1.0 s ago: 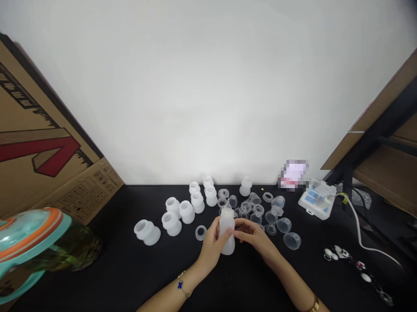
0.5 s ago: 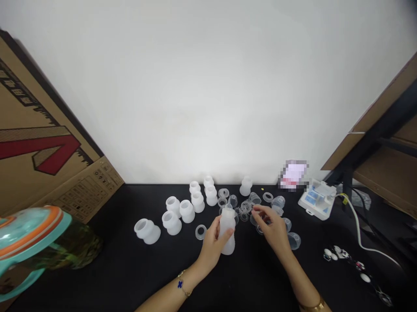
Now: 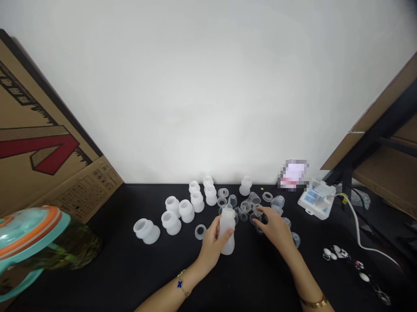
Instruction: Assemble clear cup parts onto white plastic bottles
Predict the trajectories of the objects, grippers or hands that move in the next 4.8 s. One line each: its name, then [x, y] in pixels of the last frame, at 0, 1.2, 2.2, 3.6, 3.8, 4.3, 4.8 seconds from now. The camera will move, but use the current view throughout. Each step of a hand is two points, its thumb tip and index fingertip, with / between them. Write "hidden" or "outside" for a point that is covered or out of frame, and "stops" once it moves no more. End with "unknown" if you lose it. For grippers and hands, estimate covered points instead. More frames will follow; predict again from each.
clear dome cap: [256, 218] [250, 211] [249, 211] [252, 215] [251, 215] [253, 213] [258, 210]
left hand: [232, 228]/[230, 219] [231, 227]/[226, 216] [232, 228]/[228, 218] [234, 229]/[228, 218] [234, 229]/[228, 218] [235, 230]/[229, 219] [243, 245]/[237, 225]
right hand: [257, 218]/[254, 209] [256, 209]/[255, 205] [255, 211]/[252, 205] [256, 209]/[252, 203] [257, 208]/[252, 203] [259, 207]/[255, 201] [265, 206]/[265, 203]

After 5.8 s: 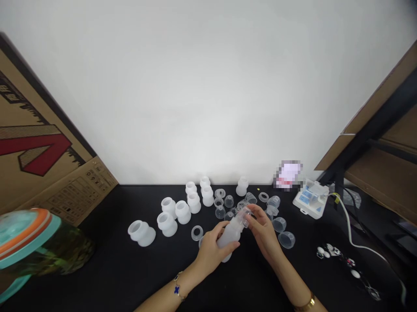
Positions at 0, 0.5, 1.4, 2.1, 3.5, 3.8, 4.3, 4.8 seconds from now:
left hand: [238, 243]/[232, 225] [238, 243]/[232, 225] [239, 245]/[233, 226] [238, 244]/[233, 226] [239, 245]/[232, 226] [238, 244]/[232, 226] [238, 245]/[232, 226] [237, 244]/[231, 216]

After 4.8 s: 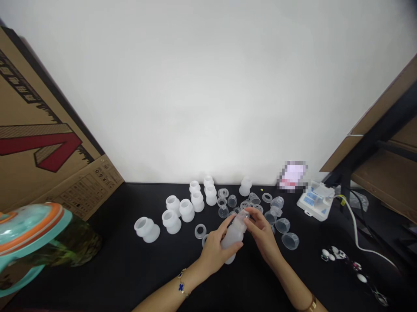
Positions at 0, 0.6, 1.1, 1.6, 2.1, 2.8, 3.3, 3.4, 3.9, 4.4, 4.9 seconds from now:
clear dome cap: [242, 218] [237, 213] stops
left hand: [241, 243]/[234, 215] [237, 237]/[229, 210] [236, 236]/[228, 210] [236, 236]/[229, 211] [236, 237]/[230, 212] [236, 237]/[230, 214] [235, 238]/[231, 215] [235, 238]/[231, 215] [236, 238]/[231, 215] [232, 231]/[233, 213] [224, 219]/[241, 227]
right hand: [246, 219]/[245, 211] [232, 244]/[243, 203] [227, 255]/[242, 204] [229, 252]/[242, 204] [230, 252]/[243, 206] [230, 251]/[241, 207] [230, 252]/[241, 207] [230, 252]/[242, 208] [229, 251]/[243, 209] [230, 243]/[244, 206] [241, 224]/[243, 205]

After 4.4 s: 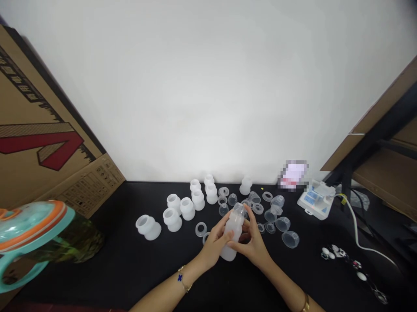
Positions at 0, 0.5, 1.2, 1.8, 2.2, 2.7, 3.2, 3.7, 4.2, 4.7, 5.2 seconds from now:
white plastic baby bottle: [231, 235] [228, 237] [242, 221] [307, 205] [307, 209] stops
clear dome cap: [239, 211] [238, 212] [255, 203] [315, 200] [314, 204] stops
left hand: [233, 229]/[233, 211] [225, 217]/[241, 225] [226, 217]/[230, 214] [233, 222]/[237, 225] [238, 228]/[238, 232] [239, 231]/[239, 233] [240, 233]/[240, 234] stops
right hand: [230, 241]/[244, 205] [242, 222]/[243, 203] [248, 218]/[265, 196] [303, 204]/[321, 197] [304, 209]/[321, 200] [305, 207]/[330, 199] [270, 205]/[270, 194] [249, 215]/[242, 206] [250, 213]/[247, 208] [251, 214]/[246, 208] [250, 209]/[246, 200]

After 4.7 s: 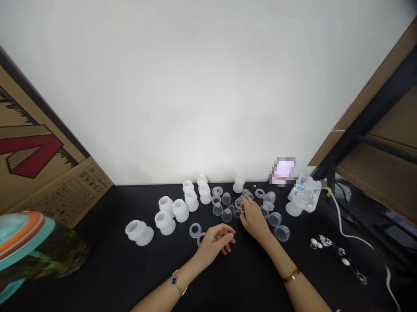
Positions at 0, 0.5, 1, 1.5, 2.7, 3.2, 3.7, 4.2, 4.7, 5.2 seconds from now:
clear screw ring: [239, 204] [240, 203] [240, 203] [230, 216] [226, 220] [224, 220] [222, 220] [223, 221] [222, 221] [220, 218]
clear silicone nipple: hidden hidden hidden hidden hidden hidden hidden [244, 216] [242, 211] [235, 214]
left hand: [234, 234]/[235, 234] [235, 233]/[236, 235] [234, 233]/[235, 234] [226, 230]/[226, 213] [219, 228]/[227, 214] [222, 227]/[226, 212] [222, 228]/[223, 214] [222, 228]/[224, 215] [222, 228]/[223, 214] [225, 225]/[220, 213]
right hand: [244, 212]/[239, 206] [243, 207]/[239, 198] [240, 206]/[240, 197] [232, 224]/[231, 211] [229, 227]/[226, 213] [230, 228]/[225, 211] [242, 212]/[239, 203] [244, 215]/[242, 215] [245, 210]/[244, 211] [242, 216]/[238, 217]

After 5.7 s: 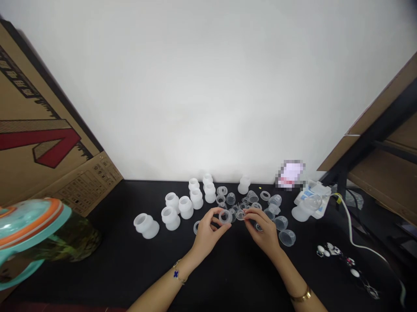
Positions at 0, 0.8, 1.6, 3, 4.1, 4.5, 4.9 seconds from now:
clear screw ring: [225, 217] [224, 216] [230, 220] [229, 223] [233, 214] [232, 221] [231, 219]
clear silicone nipple: [240, 214] [242, 215] [236, 220] [230, 223] [233, 215] [232, 221] [231, 219]
left hand: [229, 223]/[225, 213] [227, 222]/[224, 209] [231, 228]/[229, 213] [228, 229]/[233, 216] [229, 223]/[229, 214] stops
right hand: [248, 218]/[243, 220] [246, 214]/[246, 210] [238, 219]/[236, 215] [235, 219]/[227, 216] [235, 224]/[231, 213] [237, 225]/[229, 215] [237, 221]/[232, 213]

